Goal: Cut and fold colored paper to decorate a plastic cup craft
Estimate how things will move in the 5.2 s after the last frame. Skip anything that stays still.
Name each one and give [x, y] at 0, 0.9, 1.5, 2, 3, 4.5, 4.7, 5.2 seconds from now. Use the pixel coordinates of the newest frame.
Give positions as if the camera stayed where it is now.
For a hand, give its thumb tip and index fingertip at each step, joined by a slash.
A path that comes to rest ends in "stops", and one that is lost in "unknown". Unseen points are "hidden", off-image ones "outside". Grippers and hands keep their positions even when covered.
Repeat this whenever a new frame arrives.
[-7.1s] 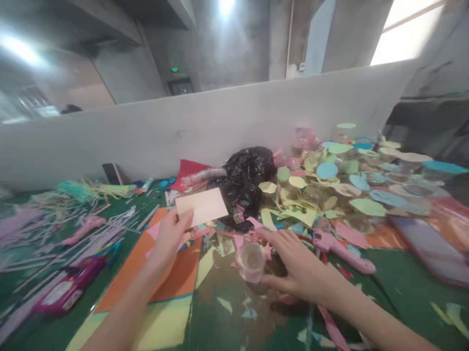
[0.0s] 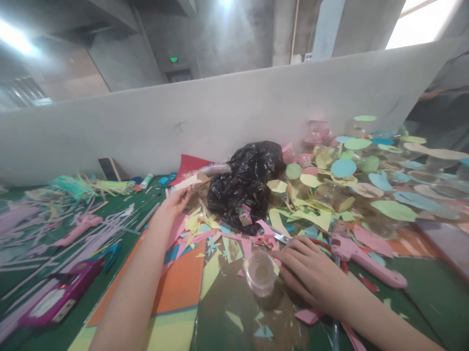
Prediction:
beige paper card: [191, 181] [193, 179] [192, 184] [199, 199] [227, 246] [226, 268] [224, 274] [226, 274]
left hand: [183, 180]/[187, 181] [184, 187]/[185, 180] [184, 196]/[186, 190] [186, 212]/[188, 207] [212, 255]/[204, 259] [207, 277]/[200, 282] [206, 284]/[202, 283] [206, 282]/[201, 282]
right hand: [281, 266]/[273, 265] [285, 261]/[278, 257] [289, 253]/[279, 245] [289, 253]/[281, 246] [290, 248]/[282, 240] [289, 251]/[281, 243] stops

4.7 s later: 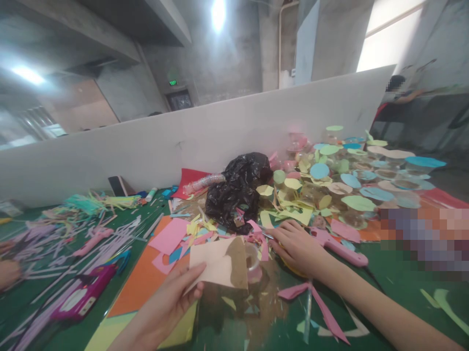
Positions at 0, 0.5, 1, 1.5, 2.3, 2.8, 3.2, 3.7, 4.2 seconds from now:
left hand: [204, 271]/[200, 269] [204, 268]/[200, 268] [204, 267]/[198, 270] [205, 267]/[203, 268] [204, 265]/[203, 264] [208, 265]/[205, 266] [211, 263]/[204, 265] [210, 262]/[204, 267] [207, 261]/[205, 264]
right hand: [270, 242]/[266, 238] [270, 242]/[266, 238] [270, 242]/[266, 240] [271, 242]/[266, 239] [271, 241]/[265, 240] [271, 248]/[256, 237] [267, 263]/[247, 254] stops

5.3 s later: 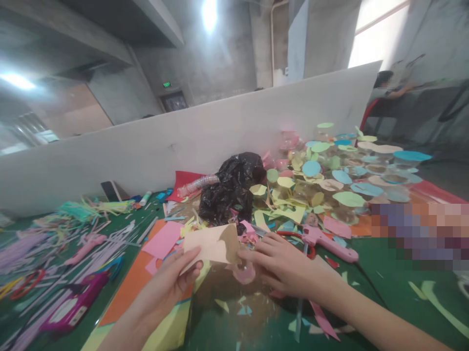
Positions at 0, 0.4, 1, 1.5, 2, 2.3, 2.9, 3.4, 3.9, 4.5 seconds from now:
beige paper card: [211, 245] [211, 245] [213, 241] [213, 240] [206, 250] [203, 257] [206, 267] [208, 267] [212, 272] [216, 273]
left hand: [200, 253]/[196, 252] [201, 252]/[197, 252] [201, 250]/[201, 248] [201, 249]/[202, 246] [193, 260]/[190, 257] [189, 267]/[186, 268] [191, 274]/[188, 271] [189, 275]/[188, 274] [192, 279]/[192, 278] [195, 284]/[195, 281]
right hand: [258, 270]/[238, 257] [256, 272]/[241, 263] [257, 272]/[238, 259] [257, 271]/[240, 260] [258, 262]/[241, 251] [257, 257]/[246, 250] [258, 267]/[239, 255] [257, 265]/[239, 252] [256, 267]/[240, 250] [250, 273]/[241, 264]

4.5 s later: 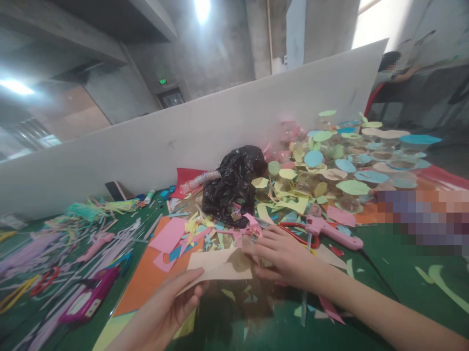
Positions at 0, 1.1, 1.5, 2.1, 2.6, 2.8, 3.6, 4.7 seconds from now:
beige paper card: [220, 264] [216, 255] [208, 251] [200, 220] [195, 206] [184, 199] [195, 197] [195, 197]
left hand: [201, 276]/[200, 273] [203, 261]/[203, 263] [193, 262]/[195, 266] unknown
right hand: [253, 264]/[245, 256] [252, 251]/[248, 253] [256, 248]/[246, 245] [259, 244]/[252, 245] [259, 244]/[252, 244] [261, 241]/[255, 242] [278, 213]/[294, 233] [263, 246]/[256, 253]

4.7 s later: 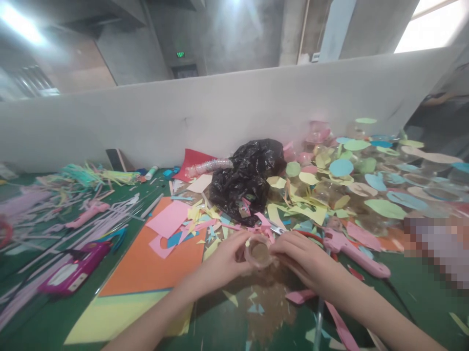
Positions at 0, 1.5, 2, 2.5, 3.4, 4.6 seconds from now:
pink paper piece: [169, 218] [169, 218] [182, 205] [176, 201] [301, 201] [287, 213]
left hand: [264, 266]/[267, 245] [187, 219]/[179, 221] [182, 210]/[175, 218] [173, 203]/[167, 208] [263, 246]/[252, 222] [259, 315]/[278, 295]

